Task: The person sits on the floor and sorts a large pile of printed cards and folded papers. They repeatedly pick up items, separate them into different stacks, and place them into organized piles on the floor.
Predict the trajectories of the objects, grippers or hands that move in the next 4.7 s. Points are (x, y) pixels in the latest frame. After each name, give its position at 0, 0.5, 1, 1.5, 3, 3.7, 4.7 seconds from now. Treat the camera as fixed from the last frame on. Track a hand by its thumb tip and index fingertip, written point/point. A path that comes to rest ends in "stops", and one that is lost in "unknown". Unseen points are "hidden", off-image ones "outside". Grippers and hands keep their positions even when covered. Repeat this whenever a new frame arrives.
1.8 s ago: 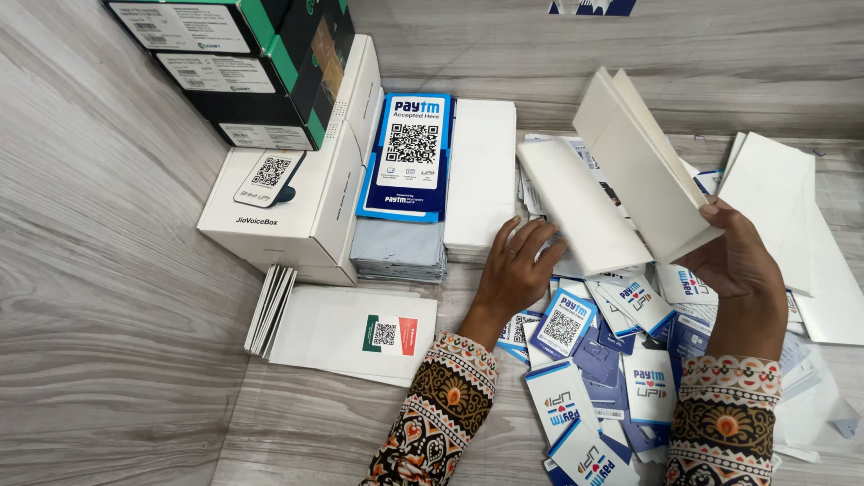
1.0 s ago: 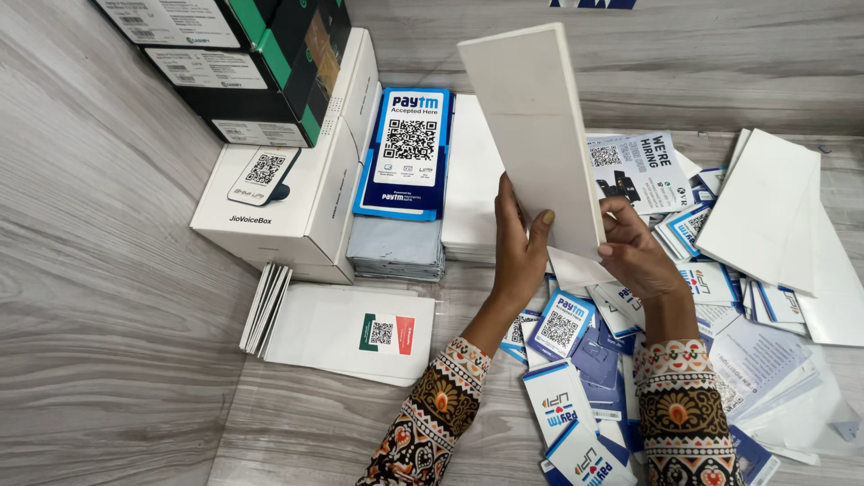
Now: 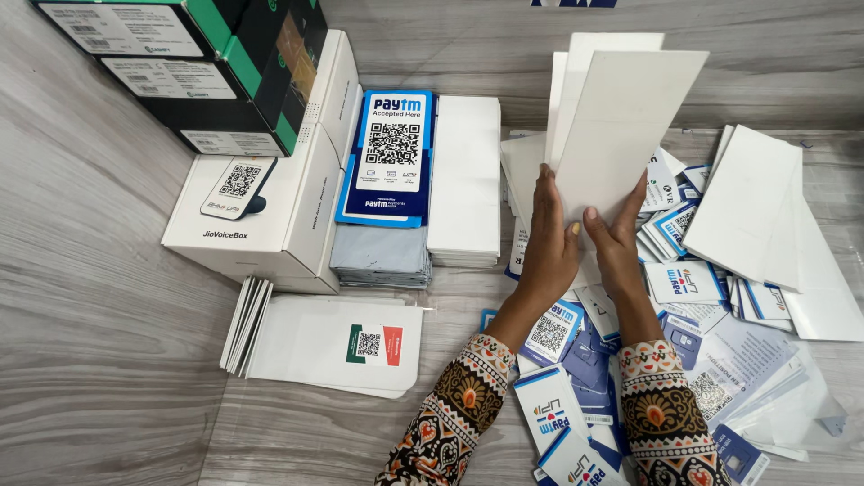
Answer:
bunch of white folded sheets: (616, 135) (580, 149) (615, 137) (594, 153) (463, 171) (463, 171) hidden
bunch of white folded sheets: (529, 175) (529, 175) (529, 175) (529, 175) (547, 183) (563, 179) (472, 176)
left hand: (577, 222)/(547, 170) (568, 233)/(533, 186) (569, 227)/(542, 175) (549, 221)/(535, 171) (569, 246)/(549, 202) (561, 251)/(528, 208) (469, 205)/(444, 167)
right hand: (586, 209)/(640, 165) (575, 219)/(601, 180) (589, 209)/(635, 171) (590, 214)/(637, 170) (559, 218)/(578, 193) (595, 205)/(593, 185) (485, 257)/(508, 195)

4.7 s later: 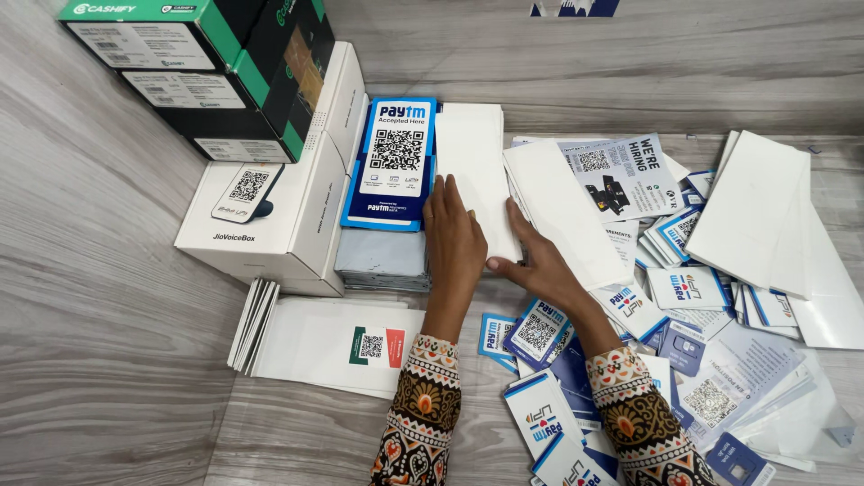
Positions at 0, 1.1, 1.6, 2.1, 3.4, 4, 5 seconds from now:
bunch of white folded sheets: (564, 213) (564, 213) (551, 196) (639, 140) (462, 178) stops
left hand: (473, 210)/(448, 174) (461, 202)/(459, 190) (564, 264)/(577, 249) (558, 250)/(552, 209) (457, 205)/(441, 184) (446, 146)/(435, 131) (576, 266)/(595, 246)
right hand: (489, 262)/(513, 201) (480, 255)/(500, 197) (563, 236)/(588, 198) (562, 206)/(655, 165) (474, 265)/(490, 203) (478, 258)/(494, 196) (663, 219)/(735, 201)

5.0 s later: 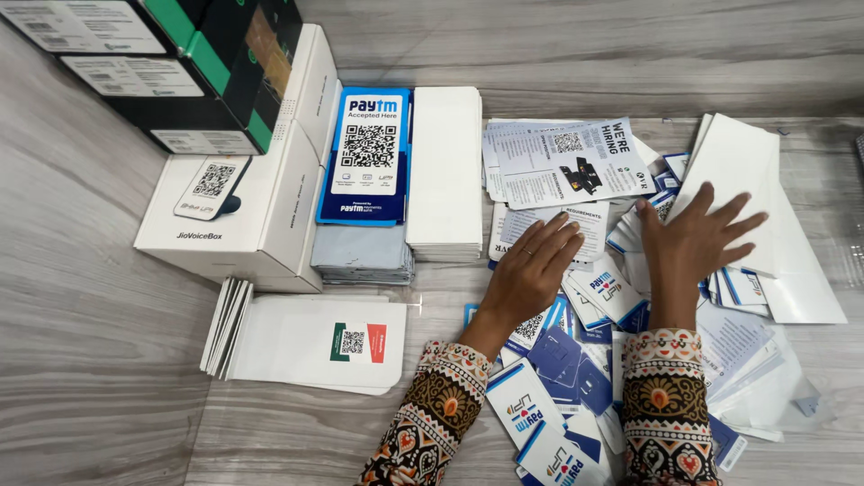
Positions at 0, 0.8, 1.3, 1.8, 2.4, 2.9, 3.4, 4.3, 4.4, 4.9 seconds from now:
bunch of white folded sheets: (724, 186) (653, 187) (551, 152) (551, 124) (564, 154) (456, 172) (446, 172) (441, 168) stops
left hand: (556, 255)/(575, 235) (538, 248)/(553, 229) (542, 242)/(536, 203) (519, 222)/(505, 198) (523, 230)/(501, 181) (449, 212)/(426, 168) (436, 211)/(411, 180) (419, 206)/(399, 179) (424, 208)/(405, 180) (490, 214)/(483, 176)
right hand: (640, 206)/(708, 187) (598, 234)/(627, 200) (598, 215)/(578, 168) (558, 219)/(563, 179) (556, 216)/(563, 169) (475, 236)/(501, 182) (452, 264)/(489, 187) (444, 255)/(475, 187) (445, 252)/(479, 184) (522, 212)/(564, 164)

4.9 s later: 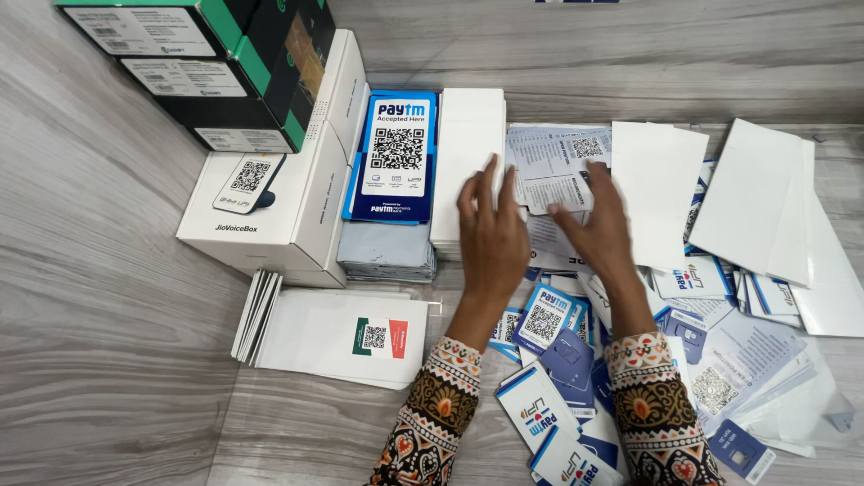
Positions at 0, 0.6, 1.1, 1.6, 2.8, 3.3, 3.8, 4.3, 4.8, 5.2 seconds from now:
bunch of white folded sheets: (655, 194) (649, 177) (601, 108) (473, 167) (472, 160) (472, 160) (472, 160) (472, 160) (472, 160) hidden
bunch of white folded sheets: (749, 198) (749, 198) (749, 198) (749, 198) (749, 198) (754, 194) (684, 182) (579, 139) (494, 123) (471, 165)
left hand: (515, 211)/(509, 172) (576, 256)/(582, 223) (568, 230)/(568, 188) (447, 205)/(445, 172) (538, 227)/(550, 193) (568, 263)/(574, 236) (568, 262)/(573, 235) (578, 247)/(569, 201) (490, 202)/(467, 165) (460, 206)/(434, 175)
right hand: (546, 210)/(591, 162) (611, 224)/(673, 190) (599, 207)/(616, 152) (468, 256)/(478, 205) (614, 205)/(673, 172) (680, 229)/(763, 218) (647, 232)/(701, 220) (619, 234)/(609, 191) (505, 246)/(521, 192) (480, 255)/(486, 204)

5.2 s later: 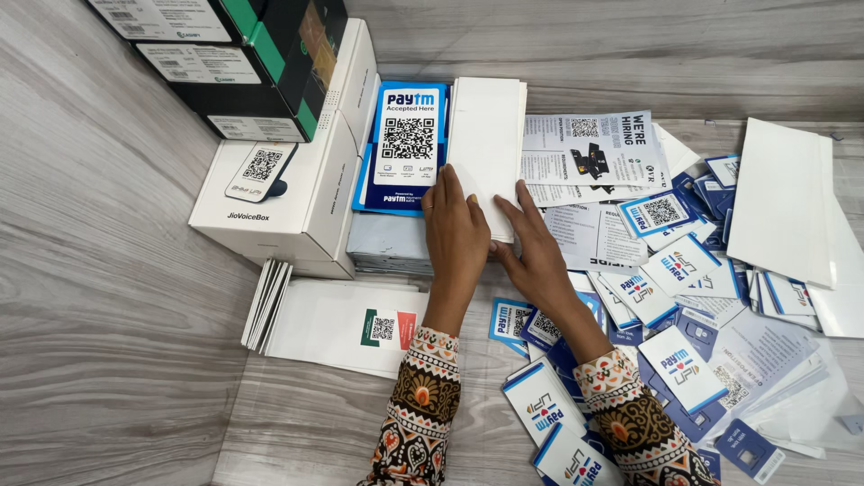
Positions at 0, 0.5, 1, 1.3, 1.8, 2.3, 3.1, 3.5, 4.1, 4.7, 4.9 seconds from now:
bunch of white folded sheets: (780, 200) (780, 200) (780, 200) (780, 200) (780, 200) (789, 197) (623, 155) (541, 128) (476, 155) stops
left hand: (473, 200)/(447, 168) (462, 197)/(441, 164) (465, 197)/(444, 159) (465, 197)/(444, 159) (520, 201)/(534, 170) (579, 257)/(593, 245) (578, 250)/(594, 234) (562, 233)/(554, 189) (479, 194)/(447, 166) (472, 188)/(461, 163) (470, 187)/(461, 160)
right hand: (492, 249)/(499, 199) (493, 241)/(517, 175) (494, 150)/(518, 113) (496, 143)/(519, 107) (633, 198)/(670, 174) (713, 236)/(781, 233) (655, 223)/(665, 203) (580, 209)/(579, 189) (497, 240)/(525, 179) (491, 230)/(517, 175) (502, 189)/(522, 154)

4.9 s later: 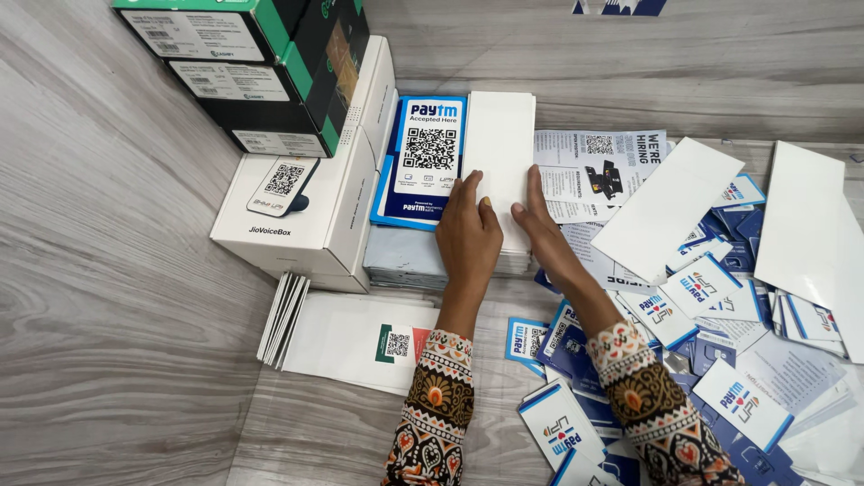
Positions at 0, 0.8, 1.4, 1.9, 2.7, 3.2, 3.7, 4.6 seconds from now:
long white folded sheet: (668, 208) (668, 208) (668, 208) (668, 208) (643, 204) (633, 180) (635, 138) (664, 140)
bunch of white folded sheets: (801, 223) (801, 223) (812, 219) (829, 231) (698, 231) (670, 211) (731, 153) (775, 129)
left hand: (485, 201)/(476, 175) (489, 200)/(478, 172) (635, 287)/(615, 232) (630, 290)/(610, 247) (624, 289)/(603, 242) (617, 264)/(601, 257) (591, 260)/(592, 236) (599, 252)/(571, 204)
right hand: (517, 205)/(536, 170) (517, 160)/(535, 133) (748, 255)/(847, 257) (790, 272)/outside (663, 239)/(730, 235) (681, 220)/(691, 206) (728, 198)/(742, 180) (680, 203)/(714, 178)

